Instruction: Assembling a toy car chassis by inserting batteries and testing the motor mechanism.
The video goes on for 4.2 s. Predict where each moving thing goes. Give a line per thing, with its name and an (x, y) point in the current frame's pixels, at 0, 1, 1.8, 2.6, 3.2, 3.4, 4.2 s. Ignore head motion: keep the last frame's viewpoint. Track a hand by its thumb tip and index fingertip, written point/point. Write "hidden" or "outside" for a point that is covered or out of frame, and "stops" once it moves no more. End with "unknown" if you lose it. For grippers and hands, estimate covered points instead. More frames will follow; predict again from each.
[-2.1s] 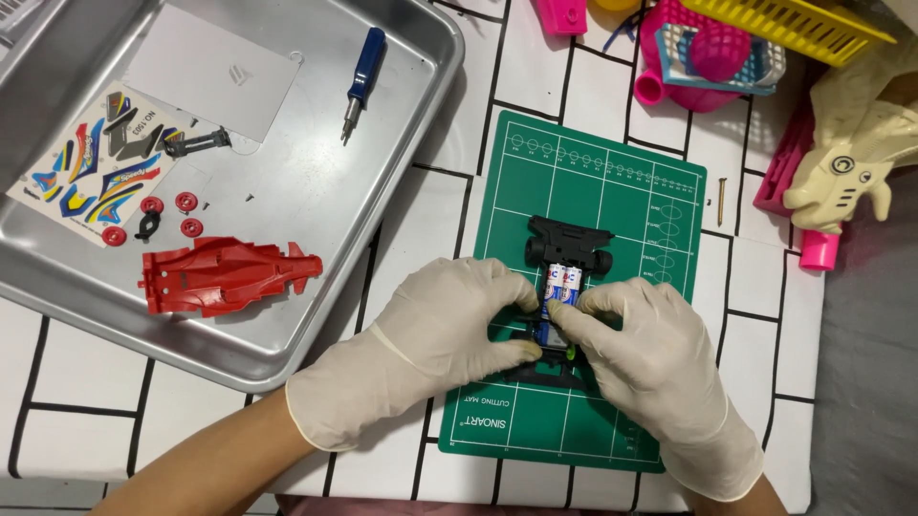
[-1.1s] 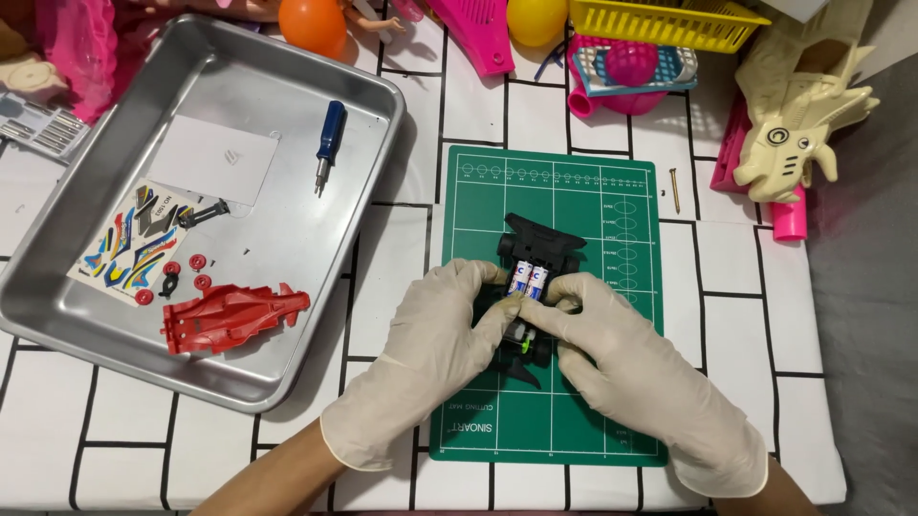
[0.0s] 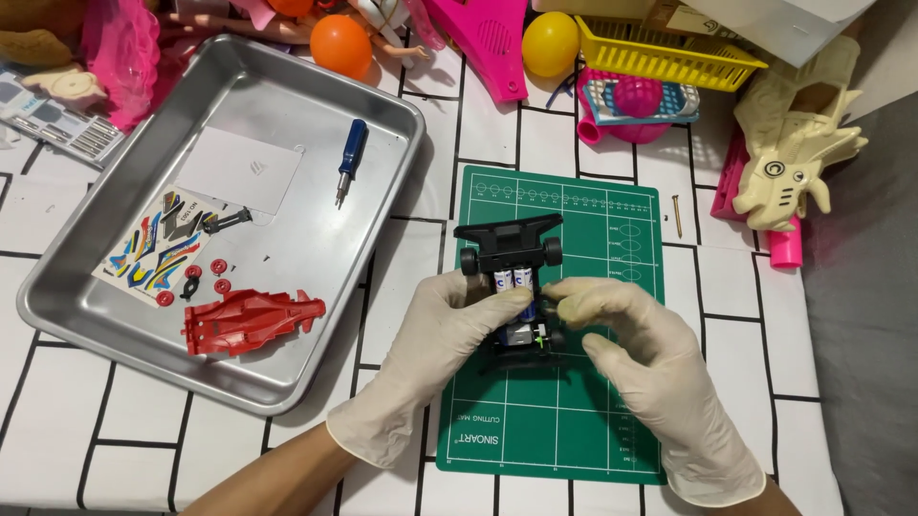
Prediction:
black toy car chassis with batteries: (518, 295) (527, 311) (526, 308) (527, 325) (529, 324) (525, 315) (524, 311)
left hand: (527, 291)/(529, 291) (538, 317)/(528, 315) (537, 311)/(519, 318) (542, 331)/(532, 318) (536, 329)/(527, 319) (533, 320)/(526, 313) (532, 317)/(526, 309)
right hand: (586, 341)/(573, 318) (494, 373)/(509, 311) (493, 366)/(510, 315) (489, 377)/(499, 334) (493, 371)/(506, 339) (488, 375)/(505, 330) (492, 366)/(502, 319)

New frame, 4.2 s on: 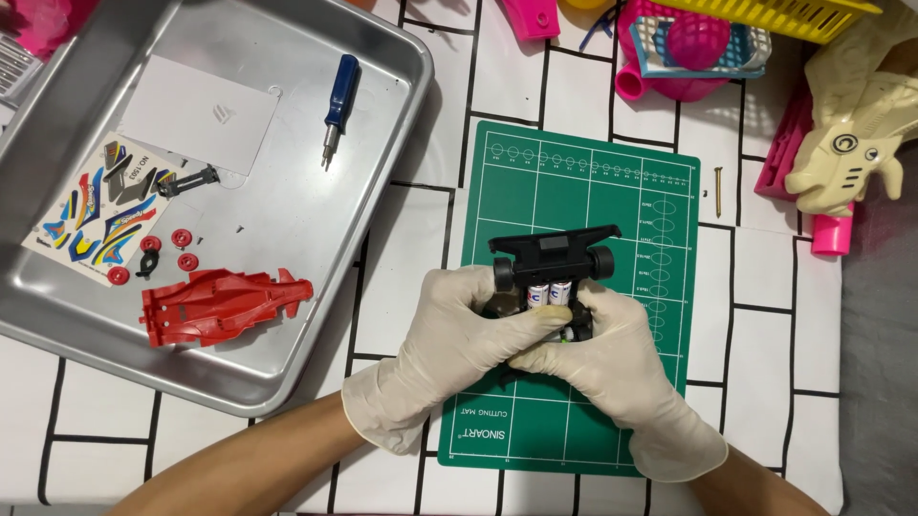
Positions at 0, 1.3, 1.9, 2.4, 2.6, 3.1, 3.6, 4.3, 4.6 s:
black toy car chassis with batteries: (548, 302) (546, 299) (556, 322) (565, 332) (566, 332) (569, 333) (569, 334) (567, 329) (566, 327)
left hand: (562, 316)/(552, 303) (564, 312)/(554, 298) (574, 336)/(568, 320) (581, 346)/(544, 353) (585, 345)/(556, 349) (587, 347)/(568, 345) (584, 349)/(549, 359) (582, 348)/(561, 342) (583, 342)/(565, 338)
right hand: (506, 360)/(518, 305) (504, 361)/(520, 296) (617, 349)/(591, 220) (617, 299)/(580, 263) (614, 305)/(586, 267) (610, 295)/(588, 269) (607, 296)/(589, 278) (619, 281)/(584, 254) (625, 289)/(587, 244)

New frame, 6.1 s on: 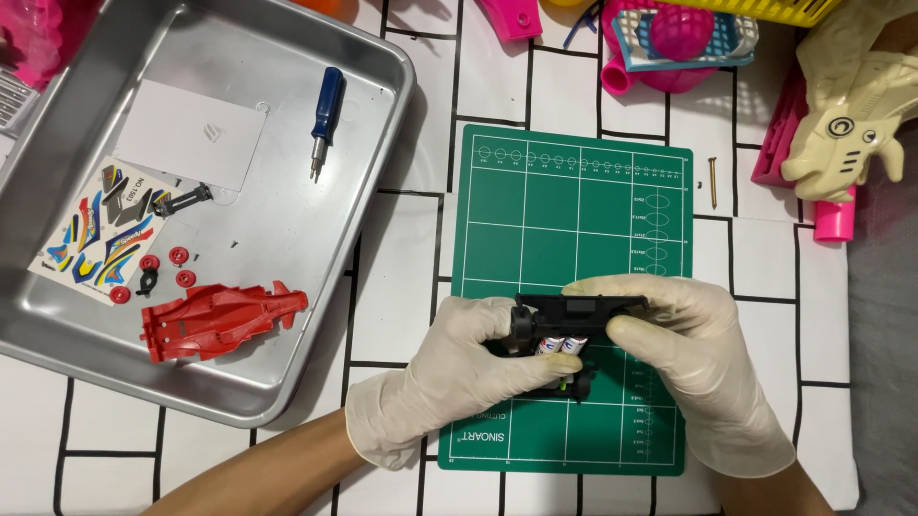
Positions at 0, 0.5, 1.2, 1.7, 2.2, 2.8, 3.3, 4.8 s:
black toy car chassis with batteries: (561, 344) (561, 350) (564, 352) (560, 349) (555, 350) (560, 355) (564, 357) (536, 306)
small silver and blue motor: hidden (550, 398) (553, 403) (552, 397) (549, 398) (552, 406) (558, 405) (537, 347)
left hand: (573, 371)/(567, 341) (577, 368)/(557, 365) (581, 369)/(574, 352) (576, 364)/(572, 345) (572, 362)/(565, 348) (569, 375)/(579, 346) (572, 382)/(582, 341) (551, 312)/(539, 306)
right hand: (605, 322)/(583, 290) (606, 319)/(576, 284) (640, 322)/(584, 272) (653, 357)/(573, 294) (620, 382)/(562, 312) (616, 387)/(562, 331) (616, 385)/(564, 333) (515, 365)/(514, 303)

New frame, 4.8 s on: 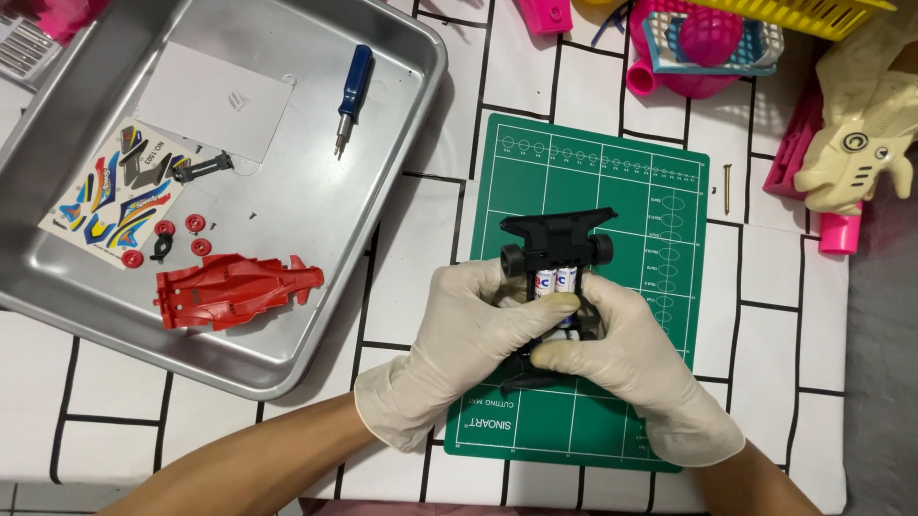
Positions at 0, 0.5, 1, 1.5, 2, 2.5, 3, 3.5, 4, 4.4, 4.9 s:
black toy car chassis with batteries: (555, 295) (556, 295) (559, 292) (554, 292) (554, 291) (554, 291) (558, 281) (554, 271) (566, 277) (592, 254) (571, 250)
small silver and blue motor: (554, 335) (555, 333) (559, 333) (556, 331) (555, 331) (558, 332) (559, 328) (553, 317) (555, 323) (581, 288) (568, 281)
left hand: (573, 300)/(560, 295) (575, 298)/(536, 317) (577, 295)/(568, 291) (571, 294)/(570, 280) (572, 295)/(566, 277) (573, 298)/(565, 284) (576, 291)/(570, 269) (576, 277)/(563, 244) (584, 291)/(567, 238) (586, 337)/(565, 223) (557, 338)/(553, 230)
right hand: (531, 352)/(530, 293) (533, 351)/(533, 295) (538, 350)/(538, 293) (537, 349)/(531, 283) (535, 349)/(531, 289) (542, 352)/(536, 297) (546, 365)/(554, 240) (595, 313)/(588, 249) (581, 304)/(576, 268) (614, 267)/(609, 234) (613, 254)/(610, 225)

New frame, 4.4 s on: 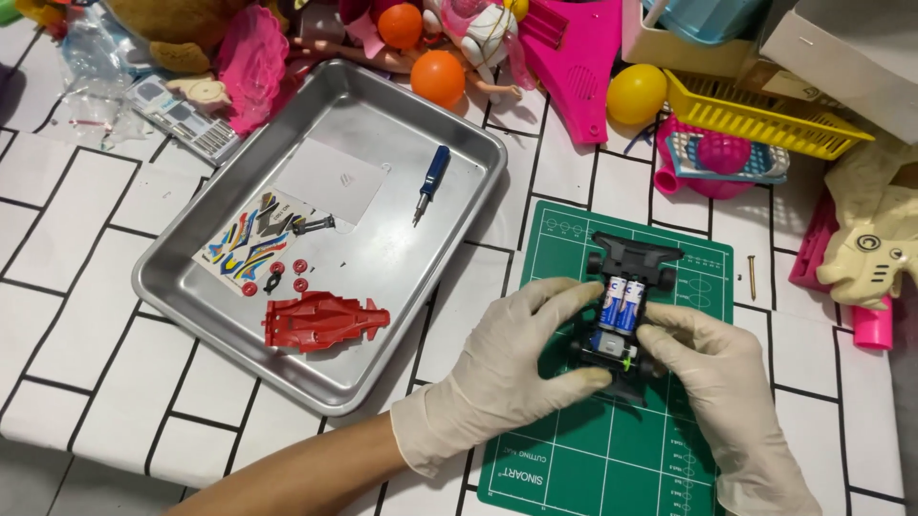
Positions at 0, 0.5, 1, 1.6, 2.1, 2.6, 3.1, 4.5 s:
black toy car chassis with batteries: (620, 315) (604, 313) (598, 309) stops
small silver and blue motor: (610, 344) (599, 341) hidden hidden hidden hidden hidden (590, 343)
left hand: (611, 378)/(595, 283) (589, 395)/(587, 294) (584, 394)/(580, 299) (588, 383)/(582, 307) (588, 381)/(581, 306) (582, 383)/(579, 306) (582, 390)/(579, 308) (589, 397)/(579, 312)
right hand: (642, 333)/(638, 304) (640, 320)/(638, 295) (605, 354)/(593, 310) (600, 358)/(593, 316) (597, 354)/(592, 319) (609, 355)/(595, 325) (600, 356)/(591, 326) (602, 346)/(596, 293)

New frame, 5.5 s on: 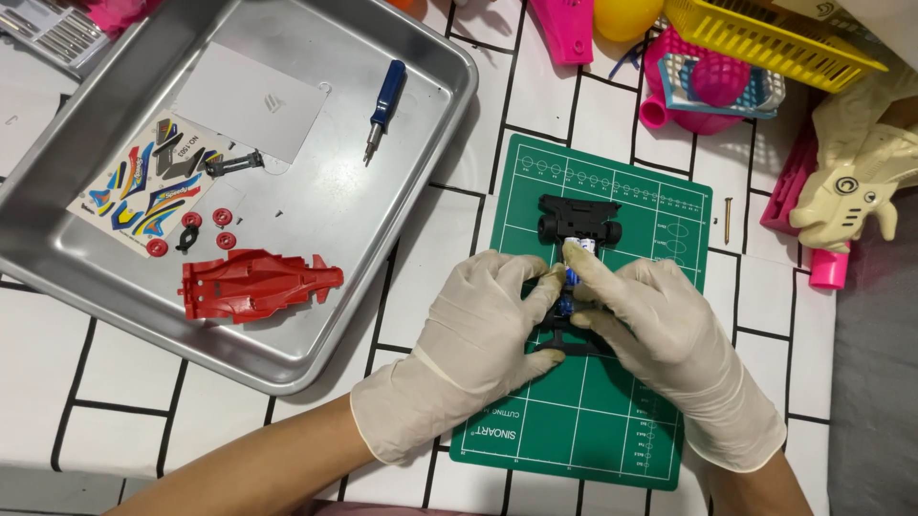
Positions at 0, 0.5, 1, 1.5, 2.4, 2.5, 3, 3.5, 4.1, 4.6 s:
small silver and blue motor: (569, 307) (569, 305) (566, 305) (606, 324) (589, 338) (588, 338) (585, 341) (598, 346) (588, 325) (614, 289)
left hand: (562, 359)/(555, 271) (561, 357)/(554, 270) (561, 355)/(558, 266) (585, 356)/(570, 263) (591, 358)/(592, 318) (589, 357)/(590, 317) (588, 355)/(590, 322) (593, 373)/(597, 323) (589, 347)/(583, 311) (559, 295)/(568, 248)
right hand: (577, 296)/(580, 252) (581, 300)/(583, 252) (589, 312)/(576, 305) (605, 325)/(670, 312) (585, 352)/(665, 333) (582, 351)/(662, 341) (578, 358)/(595, 333) (589, 368)/(707, 346) (596, 350)/(597, 341) (618, 291)/(635, 282)

